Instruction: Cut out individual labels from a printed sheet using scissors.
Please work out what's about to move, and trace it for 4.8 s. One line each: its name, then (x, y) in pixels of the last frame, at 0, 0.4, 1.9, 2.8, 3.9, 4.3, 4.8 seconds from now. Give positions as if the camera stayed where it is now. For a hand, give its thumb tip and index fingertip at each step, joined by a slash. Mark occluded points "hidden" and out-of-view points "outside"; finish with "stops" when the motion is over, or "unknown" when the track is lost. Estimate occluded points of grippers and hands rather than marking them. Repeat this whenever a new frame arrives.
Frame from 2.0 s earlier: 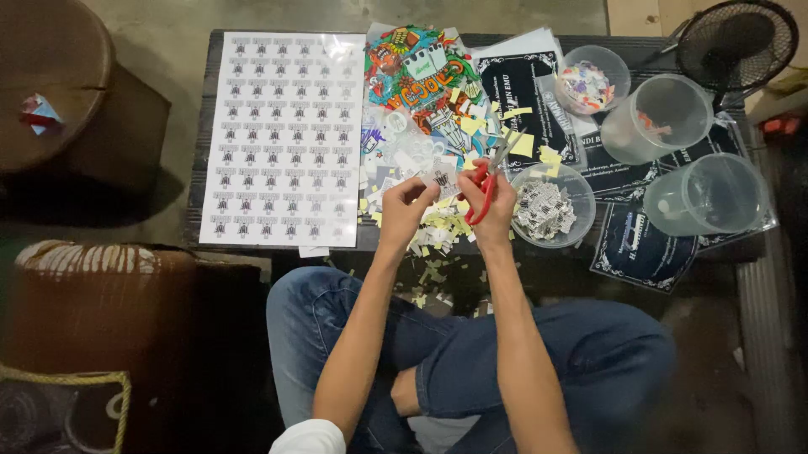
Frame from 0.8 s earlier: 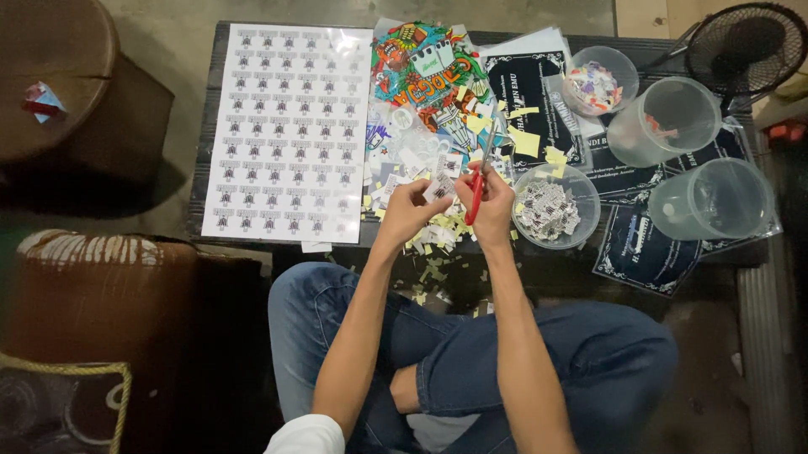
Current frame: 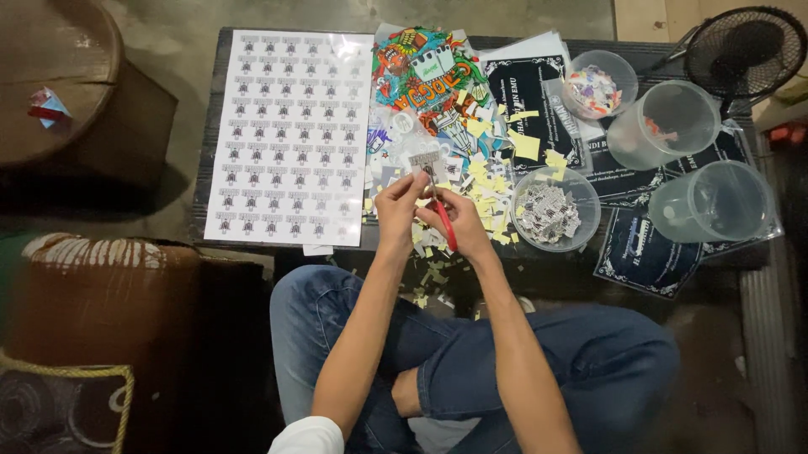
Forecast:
red-handled scissors: (441, 212) (447, 207) (443, 209) (451, 205) (467, 195) (473, 188) (451, 206)
small printed paper label: (425, 165) (424, 163) (421, 162) (428, 168) (429, 190) (435, 188) (414, 165)
left hand: (428, 172)/(422, 172) (436, 173)/(431, 179) (425, 170)/(425, 178) (431, 175)/(429, 185) (436, 199)/(431, 195) (432, 188)/(427, 193) (407, 165)/(415, 182)
right hand: (409, 212)/(415, 194) (422, 202)/(423, 199) (422, 204)/(433, 219) (432, 202)/(441, 214) (438, 190)/(448, 178) (442, 193)/(451, 177) (425, 203)/(431, 193)

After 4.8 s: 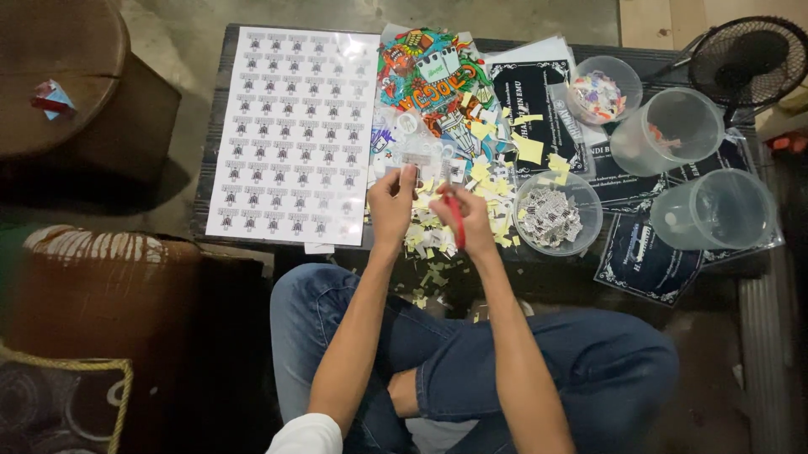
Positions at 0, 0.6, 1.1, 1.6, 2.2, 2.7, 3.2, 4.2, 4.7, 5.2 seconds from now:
small printed paper label: (418, 166) (426, 168) (425, 168) (424, 167) (428, 169) (428, 169) (435, 171) (429, 181) (442, 180) (444, 179)
left hand: (410, 167)/(418, 184) (423, 172)/(427, 190) (423, 171)/(427, 186) (424, 171)/(427, 193) (427, 175)/(429, 194) (426, 172)/(427, 191) (438, 180)/(439, 198) (423, 175)/(425, 176) (431, 178)/(433, 177) (433, 182)/(434, 184)
right hand: (428, 205)/(434, 195) (419, 211)/(427, 216) (422, 210)/(433, 222) stops

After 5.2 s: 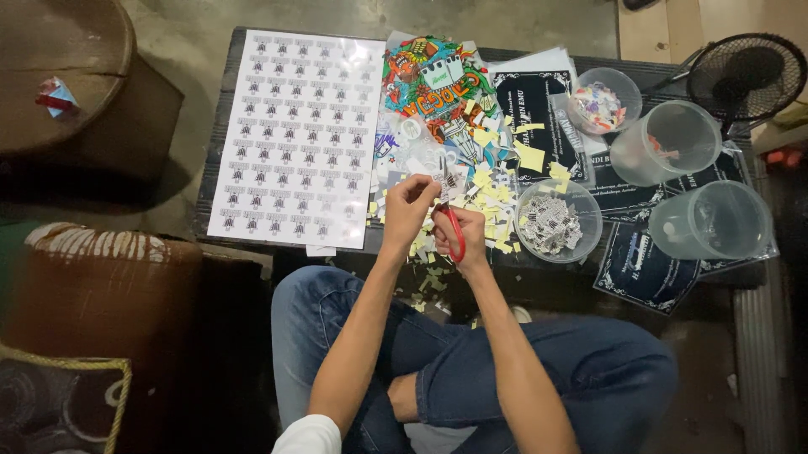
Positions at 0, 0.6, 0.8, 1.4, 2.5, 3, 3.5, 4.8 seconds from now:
small printed paper label: (449, 184) (451, 188) (443, 187) (435, 198) (450, 198) (430, 197) (425, 184) (421, 179)
left hand: (438, 186)/(439, 189) (436, 185)/(438, 184) (429, 180)/(432, 182) (429, 187)/(429, 184) (437, 188)/(441, 189) (426, 183)/(428, 183) (432, 181)/(433, 183) (422, 175)/(424, 194)

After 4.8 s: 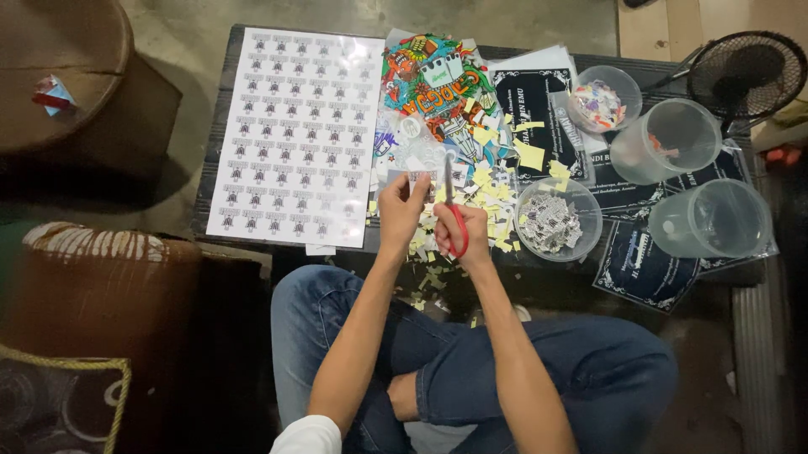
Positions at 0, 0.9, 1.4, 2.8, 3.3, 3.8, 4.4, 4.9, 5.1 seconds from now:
right hand: (433, 204)/(442, 233) (428, 211)/(433, 204) (425, 214)/(429, 220) (423, 213)/(442, 231) stops

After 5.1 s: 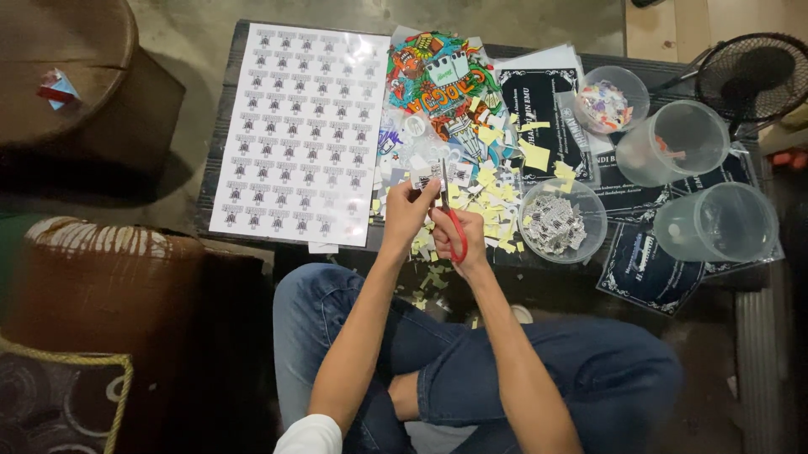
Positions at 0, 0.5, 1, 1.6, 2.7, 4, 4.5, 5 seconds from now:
red-handled scissors: (451, 216) (451, 215) (455, 219) (469, 229) (467, 229) (497, 206) (463, 223) (466, 224)
small printed paper label: (428, 177) (427, 181) (433, 180) (445, 193) (457, 191) (454, 192) (434, 180) (435, 181)
left hand: (438, 184)/(437, 201) (438, 186)/(434, 201) (441, 178)/(441, 192) (456, 192)/(454, 203) (453, 189)/(457, 205) (467, 195)/(456, 206) (446, 185)/(446, 201) (448, 184)/(443, 207)
right hand: (432, 209)/(446, 227) (431, 210)/(447, 228) (433, 214)/(445, 234) (444, 220)/(455, 240) (447, 213)/(454, 245) (466, 200)/(476, 189) (434, 225)/(442, 221) (442, 217)/(446, 227)

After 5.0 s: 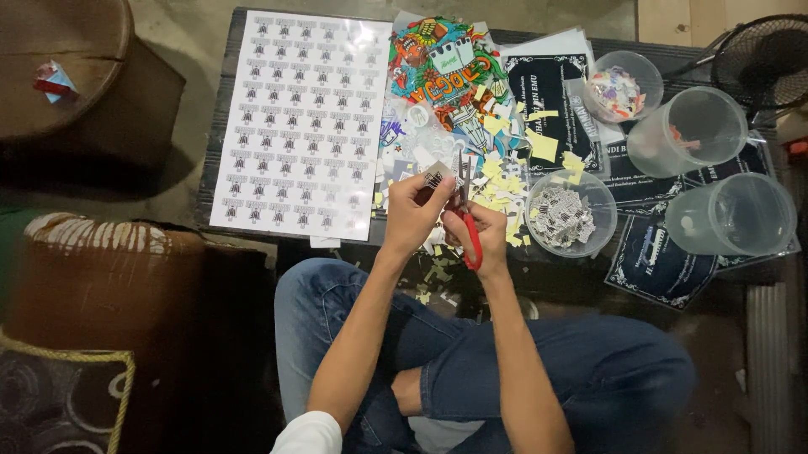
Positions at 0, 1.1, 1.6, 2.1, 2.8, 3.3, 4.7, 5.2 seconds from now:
red-handled scissors: (468, 221) (465, 220) (458, 218) stops
small printed paper label: (437, 177) (438, 168) (433, 160) stops
left hand: (450, 179)/(445, 203) (445, 179)/(445, 194) (440, 168)/(441, 190) (435, 165)/(436, 189) (429, 165)/(434, 179) (434, 167)/(437, 181) stops

